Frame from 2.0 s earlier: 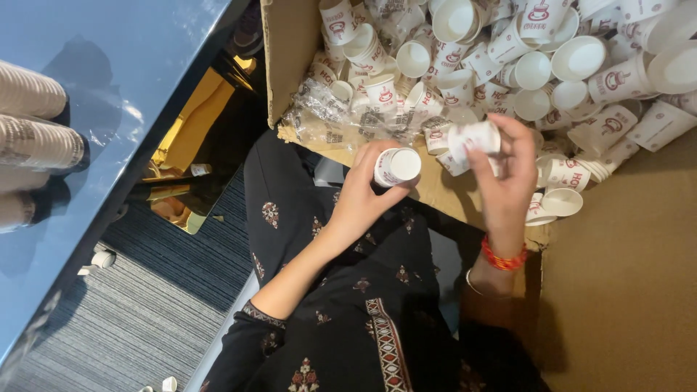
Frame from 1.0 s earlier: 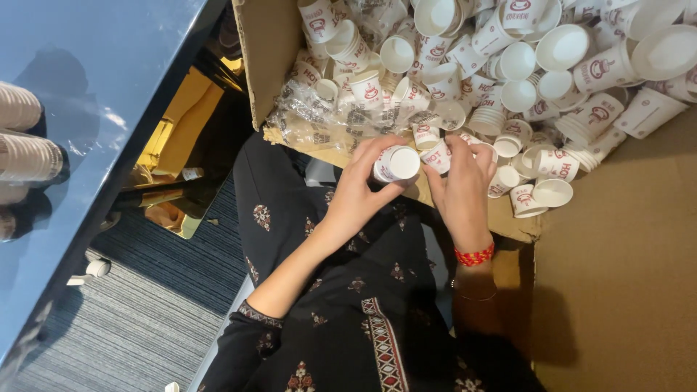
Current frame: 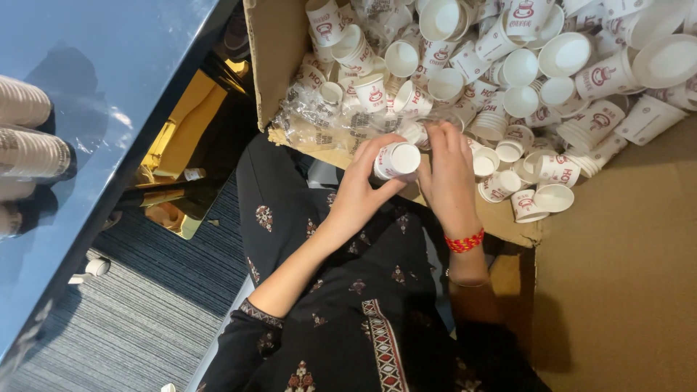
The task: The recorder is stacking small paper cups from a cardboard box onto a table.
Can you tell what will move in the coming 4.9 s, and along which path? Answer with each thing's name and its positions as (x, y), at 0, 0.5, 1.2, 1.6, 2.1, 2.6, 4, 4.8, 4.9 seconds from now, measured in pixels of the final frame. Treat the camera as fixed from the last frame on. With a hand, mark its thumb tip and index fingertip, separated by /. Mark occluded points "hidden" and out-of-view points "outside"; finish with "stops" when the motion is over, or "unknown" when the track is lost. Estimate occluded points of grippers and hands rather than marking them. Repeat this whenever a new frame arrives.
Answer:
tall stack of white paper cups: (394, 161) (390, 159) (380, 156) (384, 160) (391, 171) (394, 161) stops
small white printed paper cup: (455, 146) (440, 144) hidden hidden hidden hidden hidden hidden hidden
small white printed paper cup: hidden hidden hidden (475, 159) (406, 170) (404, 160) hidden hidden hidden
left hand: (405, 183)/(400, 144) (400, 180)/(391, 140) (393, 177)/(386, 138) (394, 183)/(389, 141) (400, 193)/(401, 143) (404, 182)/(390, 141) (409, 169)/(397, 139) (406, 174)/(395, 132) (407, 171)/(394, 134)
right hand: (424, 160)/(429, 125) (431, 158)/(459, 126) (463, 173)/(481, 152) (455, 163)/(494, 143) (392, 180)/(408, 145) (449, 147)/(467, 127) (490, 159)/(526, 140) (410, 171)/(419, 147) (446, 175)/(455, 155)

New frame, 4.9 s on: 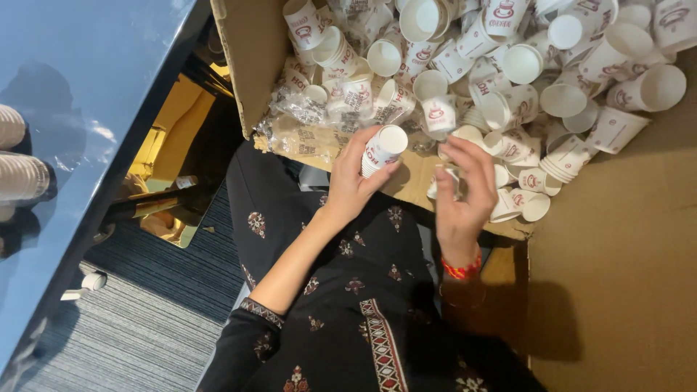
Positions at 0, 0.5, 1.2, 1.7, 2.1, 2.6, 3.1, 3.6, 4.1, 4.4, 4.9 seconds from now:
tall stack of white paper cups: (382, 151) (386, 153) (384, 156) (384, 158) (385, 157) (383, 156) (173, 170) (14, 157) (39, 157) (39, 157) (49, 152)
small white printed paper cup: (444, 185) (430, 169) (453, 126) (398, 144) hidden hidden hidden hidden hidden hidden hidden
small white printed paper cup: hidden (435, 132) (435, 132) (430, 133) (424, 134) (395, 144) hidden hidden hidden hidden hidden
left hand: (396, 166)/(381, 129) (400, 167)/(383, 137) (400, 171)/(382, 140) (403, 176)/(384, 138) (400, 172)/(384, 137) (397, 174)/(380, 123) (190, 163)/(122, 150) (51, 141)/outside (67, 138)/outside (68, 138)/(0, 159) (82, 132)/(7, 159)
right hand: (435, 168)/(443, 148) (419, 176)/(442, 155) (441, 136)/(462, 105) (403, 153)/(405, 115) (421, 145)/(431, 108) (382, 164)/(388, 120) (419, 157)/(426, 126) (393, 164)/(402, 134) (387, 172)/(402, 144) (388, 171)/(402, 142) (320, 176)/(321, 148)

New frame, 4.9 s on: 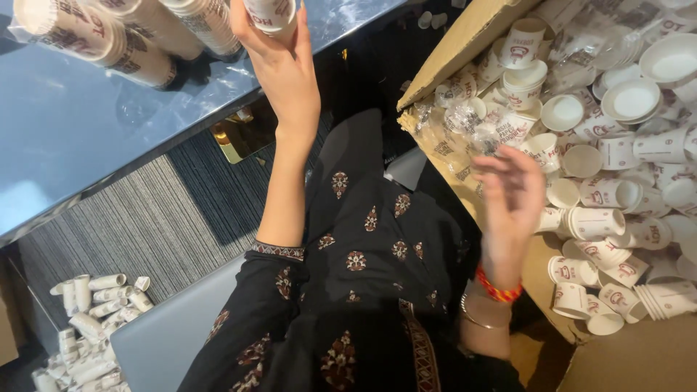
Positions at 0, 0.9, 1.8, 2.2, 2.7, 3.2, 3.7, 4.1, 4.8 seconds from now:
tall stack of white paper cups: (271, 15) (438, 158) (468, 195) (468, 179) (451, 171) (452, 146) (439, 140) outside (292, 6)
small white printed paper cup: hidden hidden hidden hidden hidden (540, 225) (430, 191) hidden hidden
left hand: (302, 15)/(244, 2) (417, 126)/(454, 144) (450, 164)/(478, 195) (452, 150)/(486, 170) (440, 138)/(471, 161) (429, 118)/(467, 133) (411, 104)/(450, 119) outside (418, 161)/(387, 139)
right hand: (484, 172)/(497, 148) (512, 212)/(524, 195) (477, 226)/(484, 218) (581, 212)/(588, 201) (568, 188)/(566, 143) (534, 236)/(533, 227) (429, 227)/(436, 195) (521, 190)/(535, 177) (618, 178)/(613, 174)

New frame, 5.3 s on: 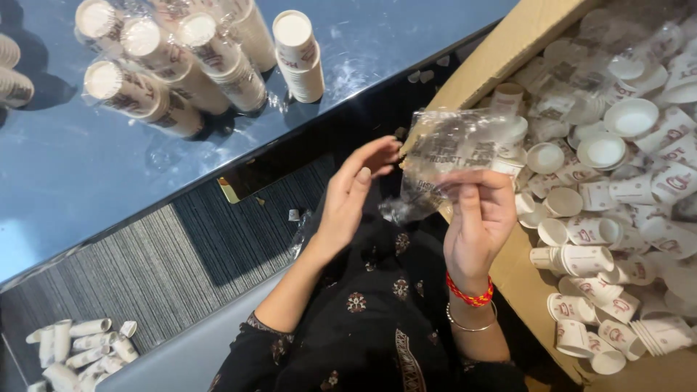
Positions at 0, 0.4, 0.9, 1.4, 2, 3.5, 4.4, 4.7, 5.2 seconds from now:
tall stack of white paper cups: (298, 57) (298, 57) (298, 57) (298, 57) (290, 68) (435, 227) (464, 209) (476, 265) (451, 241)
clear plastic sleeve: (452, 152) (360, 187) (333, 205) (244, 125) (269, 45) (437, 227) (475, 214) (493, 271) (458, 239)
left hand: (366, 164)/(391, 142) (354, 165)/(356, 156) (311, 148)/(324, 133) (286, 108)/(284, 84) (271, 95)/(257, 46) (424, 214)/(434, 201) (486, 283)/(500, 268) (472, 287)/(500, 238) (460, 262)/(465, 214)
right hand: (468, 185)/(466, 178) (400, 164)/(403, 139) (352, 114)/(357, 125) (320, 55)/(323, 49) (307, 46)/(298, 39) (454, 249)/(462, 245) (465, 277)/(462, 264) (487, 291)/(478, 275) (465, 243)/(472, 244)

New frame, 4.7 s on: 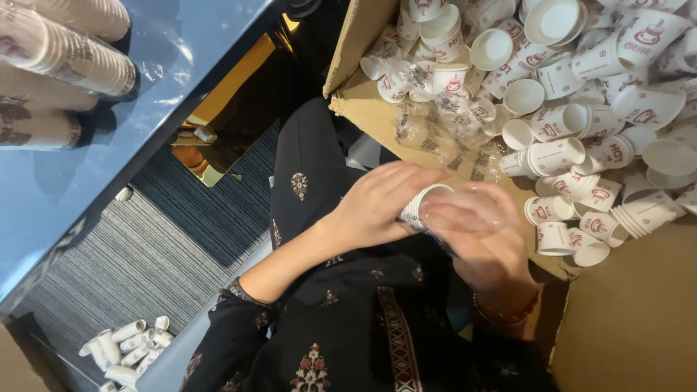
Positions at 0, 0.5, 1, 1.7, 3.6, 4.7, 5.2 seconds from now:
tall stack of white paper cups: (425, 207) (396, 186) (368, 188) (370, 215) (57, 108) stops
clear plastic sleeve: (438, 211) (403, 182) (377, 186) (376, 217) (57, 108) stops
left hand: (431, 229)/(446, 170) (417, 204)/(407, 151) (406, 202)/(418, 139) (373, 227)/(360, 178) (134, 109)/outside (457, 208)/(463, 194) (502, 120)/(501, 83)
right hand: (449, 229)/(433, 215) (409, 186)/(413, 185) (394, 200)/(403, 184) (370, 173)/(355, 165) (597, 372)/(603, 333) (531, 21)/outside (501, 135)/(536, 103)

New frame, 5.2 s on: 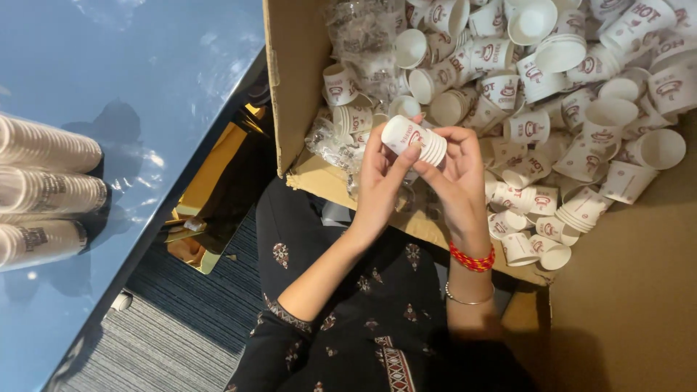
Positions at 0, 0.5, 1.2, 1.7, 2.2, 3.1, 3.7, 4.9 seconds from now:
short stack of white paper cups: (414, 140) (387, 142) (396, 154) (380, 158) (343, 145) (369, 158) (349, 153) (344, 154)
few nested white paper cups: hidden (440, 144) (420, 156) hidden hidden hidden hidden hidden
left hand: (414, 151)/(406, 121) (404, 152)/(379, 125) (400, 166)/(382, 134) (358, 151)/(369, 128) (361, 157)/(338, 124) (370, 164)/(371, 137) (363, 161)/(344, 132) (356, 166)/(342, 137)
right hand: (418, 163)/(438, 130) (430, 164)/(465, 147) (424, 169)/(421, 175) (404, 191)/(410, 190) (413, 165)/(419, 158) (382, 193)/(385, 185) (418, 164)/(421, 156) (427, 160)/(428, 149)

